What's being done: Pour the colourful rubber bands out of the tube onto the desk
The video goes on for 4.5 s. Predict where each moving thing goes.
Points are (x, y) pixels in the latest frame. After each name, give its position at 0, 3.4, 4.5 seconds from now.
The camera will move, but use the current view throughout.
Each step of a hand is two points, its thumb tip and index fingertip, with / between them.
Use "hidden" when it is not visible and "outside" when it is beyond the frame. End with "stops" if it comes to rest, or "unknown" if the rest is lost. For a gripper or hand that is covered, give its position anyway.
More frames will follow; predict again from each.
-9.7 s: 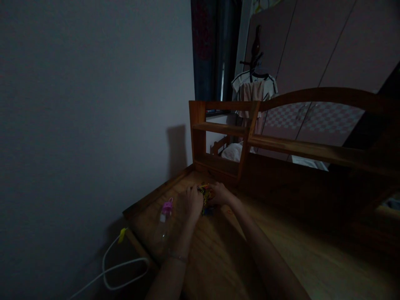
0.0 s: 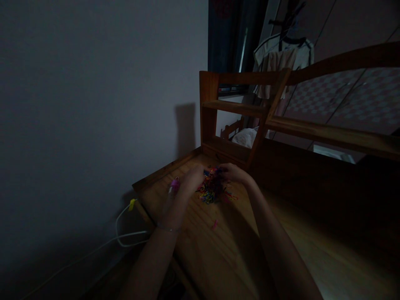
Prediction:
left hand: (207, 177)/(210, 174) (202, 175)/(200, 177) (211, 179)/(217, 178)
right hand: (223, 176)/(216, 175) (216, 180)/(209, 174) (220, 189)/(215, 182)

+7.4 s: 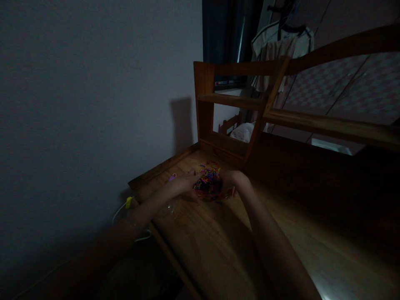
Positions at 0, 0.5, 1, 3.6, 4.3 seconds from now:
left hand: (197, 198)/(204, 173) (207, 176)/(210, 173) (203, 197)/(196, 200) (196, 165)/(194, 171) (179, 198)/(169, 184)
right hand: (225, 201)/(220, 193) (218, 176)/(214, 173) (234, 183)/(234, 185) (220, 161)/(212, 158) (188, 182)/(185, 179)

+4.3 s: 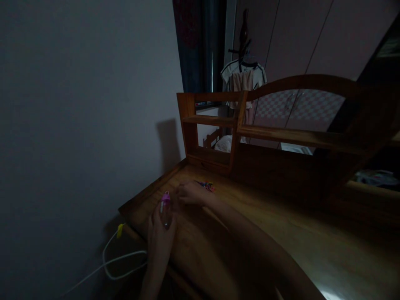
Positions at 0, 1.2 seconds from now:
clear plastic tube with purple cap: (166, 212) (180, 217)
left hand: (175, 213)/(163, 202) (192, 216)/(189, 203)
right hand: (182, 197)/(179, 195) (368, 262)/(359, 250)

